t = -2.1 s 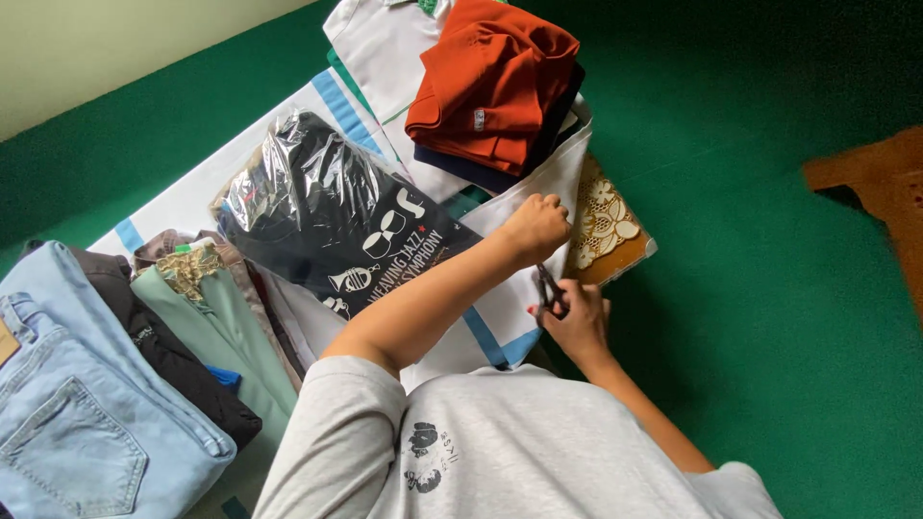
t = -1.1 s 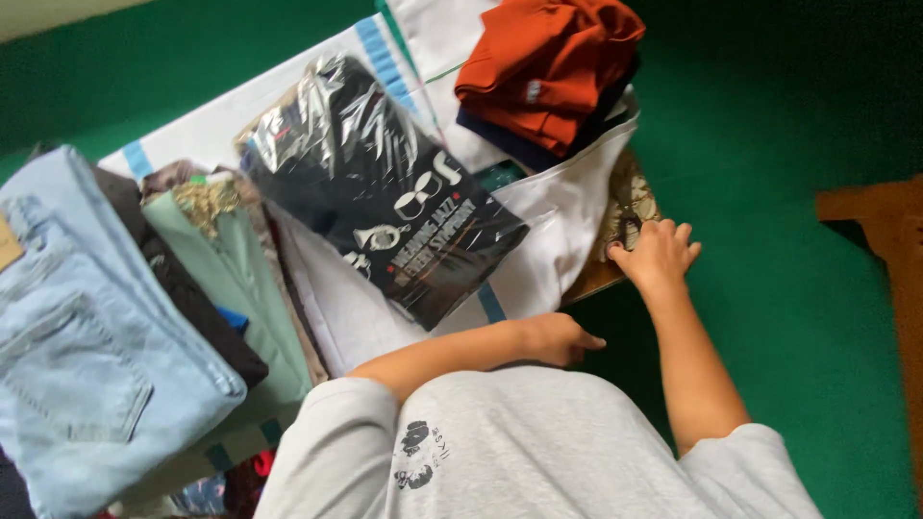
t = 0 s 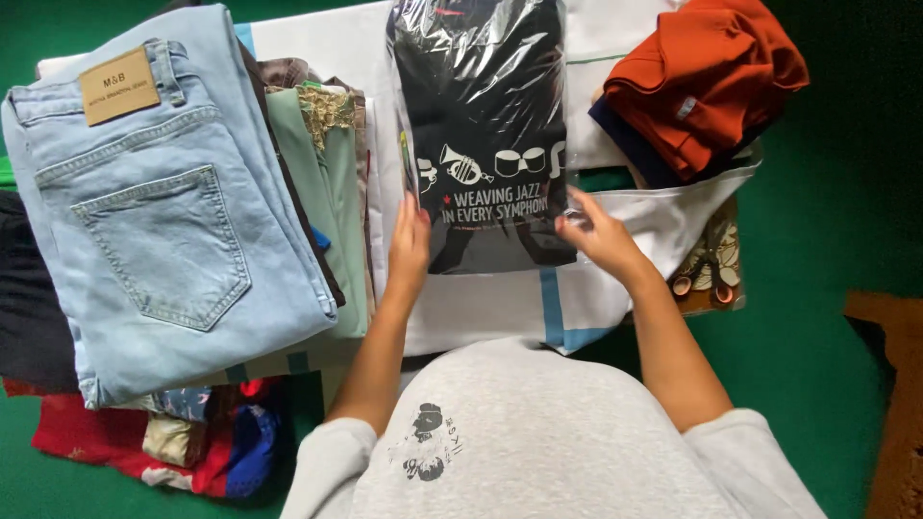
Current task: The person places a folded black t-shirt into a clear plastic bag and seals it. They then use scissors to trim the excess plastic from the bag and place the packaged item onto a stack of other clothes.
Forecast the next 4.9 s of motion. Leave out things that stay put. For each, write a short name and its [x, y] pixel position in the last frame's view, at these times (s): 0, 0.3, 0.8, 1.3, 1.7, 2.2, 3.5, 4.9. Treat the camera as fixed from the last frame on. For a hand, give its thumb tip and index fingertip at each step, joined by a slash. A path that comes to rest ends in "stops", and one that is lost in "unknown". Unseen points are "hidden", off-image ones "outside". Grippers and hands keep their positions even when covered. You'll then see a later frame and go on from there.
black printed t-shirt in clear plastic bag: [483, 130] [490, 133] [495, 123] [483, 126] [488, 118] [489, 135] [462, 134] [479, 139]
left hand: [425, 223]/[412, 195] [424, 275]/[427, 253] [545, 274]/[579, 243] [569, 244]/[590, 231] [575, 248]/[578, 241] [561, 261]/[564, 254] [535, 264]/[547, 211] [557, 242]/[560, 240]
right hand: [555, 229]/[568, 194] [577, 263]/[582, 234] [592, 255]/[597, 248] [591, 246]/[600, 248] [587, 255]/[598, 256] [583, 261]/[591, 270] [561, 253]/[570, 264] [555, 272]/[559, 287]

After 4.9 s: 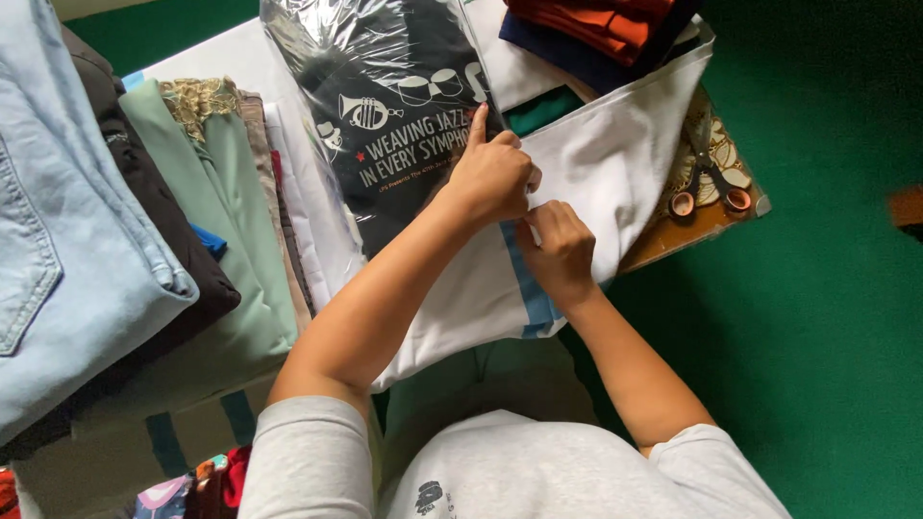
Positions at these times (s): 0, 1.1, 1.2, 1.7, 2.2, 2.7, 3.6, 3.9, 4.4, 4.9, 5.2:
black printed t-shirt in clear plastic bag: [392, 101] [392, 98] [395, 94] [404, 88] [392, 79] [392, 79] [386, 80] [389, 79] [393, 79] [383, 84] [391, 88]
small piece of clear tape: hidden hidden hidden hidden hidden hidden [699, 223] [706, 222] [604, 220] [588, 217] [567, 211]
left hand: [521, 193]/[526, 192] [522, 205]/[549, 199] [521, 201]/[546, 195] [524, 180]/[536, 175] [508, 194]/[539, 158] [507, 190]/[537, 156] [506, 196]/[533, 158] [508, 195]/[534, 158] [516, 193]/[538, 184] [510, 195]/[522, 195] [509, 201]/[520, 195]
right hand: [520, 212]/[530, 228] [513, 213]/[520, 222] [512, 215]/[520, 221] [512, 245]/[518, 221] [728, 250]/[732, 240] [709, 226]/[703, 227] [700, 225]/[702, 227] [711, 226]/[713, 226] [620, 215]/[617, 211] [596, 211]/[597, 204] [572, 202]/[580, 200]

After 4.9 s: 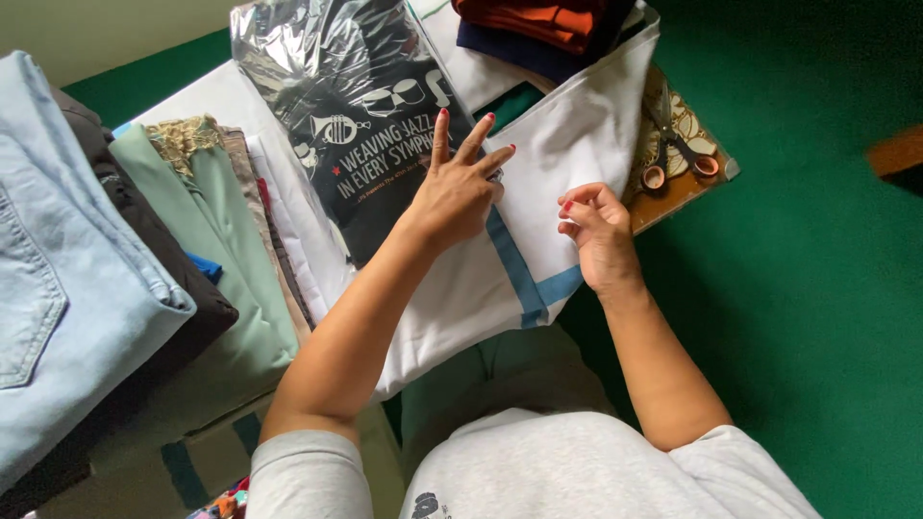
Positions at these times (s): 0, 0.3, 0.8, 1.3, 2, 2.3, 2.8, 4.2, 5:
small piece of clear tape: [562, 211] [541, 207] [516, 203] [510, 206] [506, 204] [521, 198] [497, 202] [503, 195] [551, 195]
left hand: [486, 199]/[498, 198] [487, 205]/[496, 198] [510, 223]/[495, 197] [488, 208]/[492, 193] stops
right hand: [569, 203]/[570, 197] [544, 197]/[553, 195] [519, 210]/[520, 198] [513, 217]/[511, 204] [518, 216]/[507, 201] [521, 212]/[519, 192] [491, 214]/[506, 200] [512, 196]/[507, 198] [548, 194]/[551, 196]

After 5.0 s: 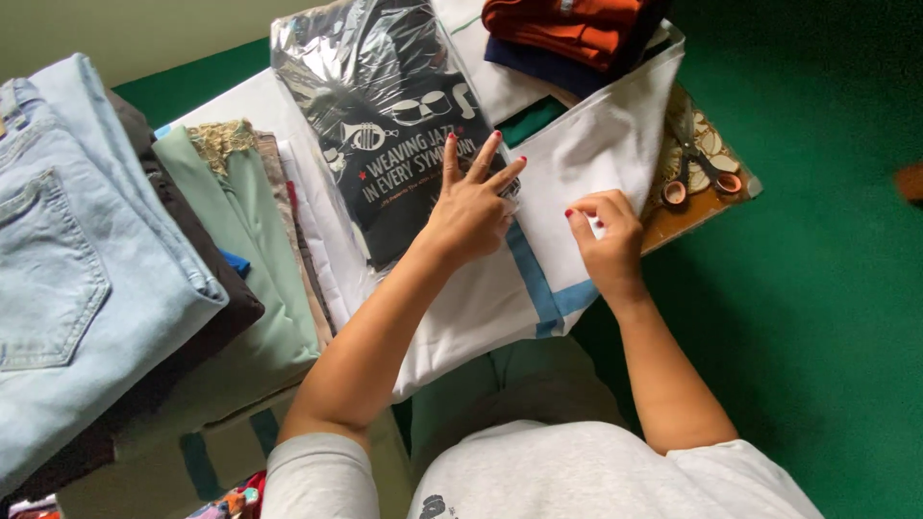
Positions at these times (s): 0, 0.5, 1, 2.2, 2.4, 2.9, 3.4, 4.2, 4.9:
small piece of clear tape: [567, 209] [508, 210] [505, 217] hidden hidden hidden hidden hidden hidden
left hand: [507, 220]/[513, 210] [490, 232]/[501, 213] [481, 243]/[499, 219] [504, 206]/[521, 196] [515, 206]/[519, 198] [491, 214]/[522, 191] [490, 219]/[525, 190] [500, 221]/[527, 196] [499, 216]/[525, 196]
right hand: [564, 209]/[567, 210] [512, 214]/[512, 209] [521, 212]/[520, 213] [504, 222]/[506, 220] [501, 229]/[506, 229] [514, 218]/[517, 218] [503, 220]/[506, 220] stops

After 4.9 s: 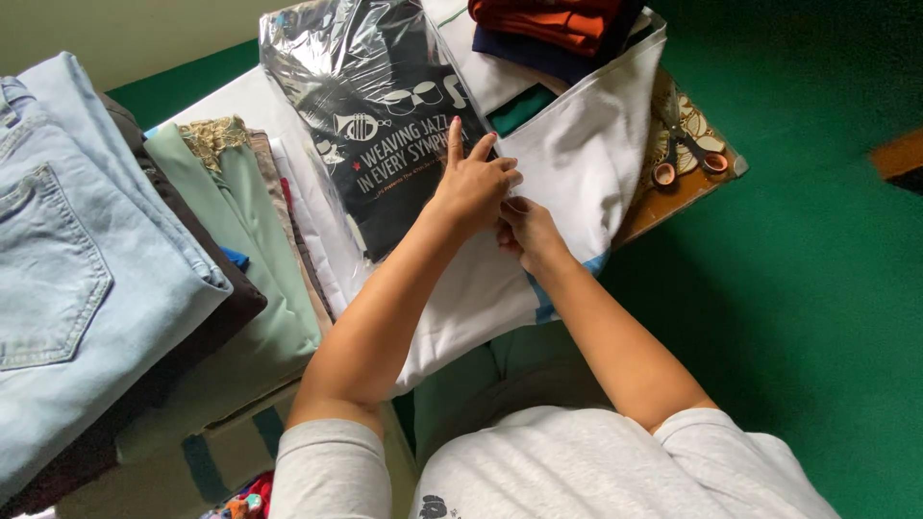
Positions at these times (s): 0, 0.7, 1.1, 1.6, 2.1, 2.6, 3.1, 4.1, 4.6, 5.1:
black printed t-shirt in clear plastic bag: [378, 112] [368, 116] [374, 116] [373, 113] [376, 117] [363, 109] [356, 117] [336, 126] [342, 115] [349, 116]
left hand: [492, 204]/[517, 182] [494, 192]/[508, 182] [494, 190]/[508, 183] [486, 194]/[507, 182] [496, 192]/[514, 168] [353, 244]/[324, 218] [424, 278]/[372, 259] [392, 270]/[388, 280] [394, 271]/[393, 279] [407, 269]/[406, 274]
right hand: [500, 202]/[498, 214] [494, 211]/[493, 207] [491, 208]/[490, 204] [493, 207]/[492, 202] [492, 211]/[491, 205] [481, 186]/[496, 158] [520, 177]/[521, 154] [377, 269]/[379, 278] [404, 261]/[387, 257] [411, 264]/[396, 253]

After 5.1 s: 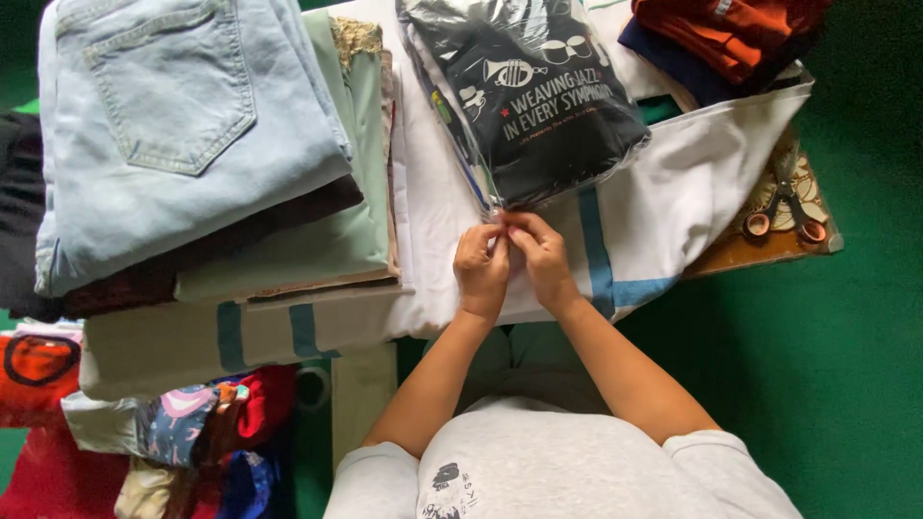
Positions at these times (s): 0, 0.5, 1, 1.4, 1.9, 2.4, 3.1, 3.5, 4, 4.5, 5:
black printed t-shirt in clear plastic bag: [522, 75] [525, 75] [527, 68] [528, 70] [525, 72] [530, 74] [539, 72] [546, 73] [541, 73] stops
small piece of clear tape: hidden hidden hidden hidden hidden hidden hidden hidden [736, 277] [736, 281] [775, 280]
left hand: [505, 232]/[506, 237] [513, 234]/[515, 234] [515, 192]/[520, 195] [510, 217]/[509, 206] [521, 201]/[513, 201] [524, 197]/[550, 174] stops
right hand: [510, 230]/[500, 215] [503, 231]/[503, 220] [510, 224]/[510, 226] [518, 221]/[516, 221] [524, 214]/[528, 215] [528, 210]/[534, 215] [768, 281]/[768, 274] [752, 290]/[760, 275] [739, 282]/[749, 278] [740, 279]/[758, 285] [776, 279]/[801, 285]

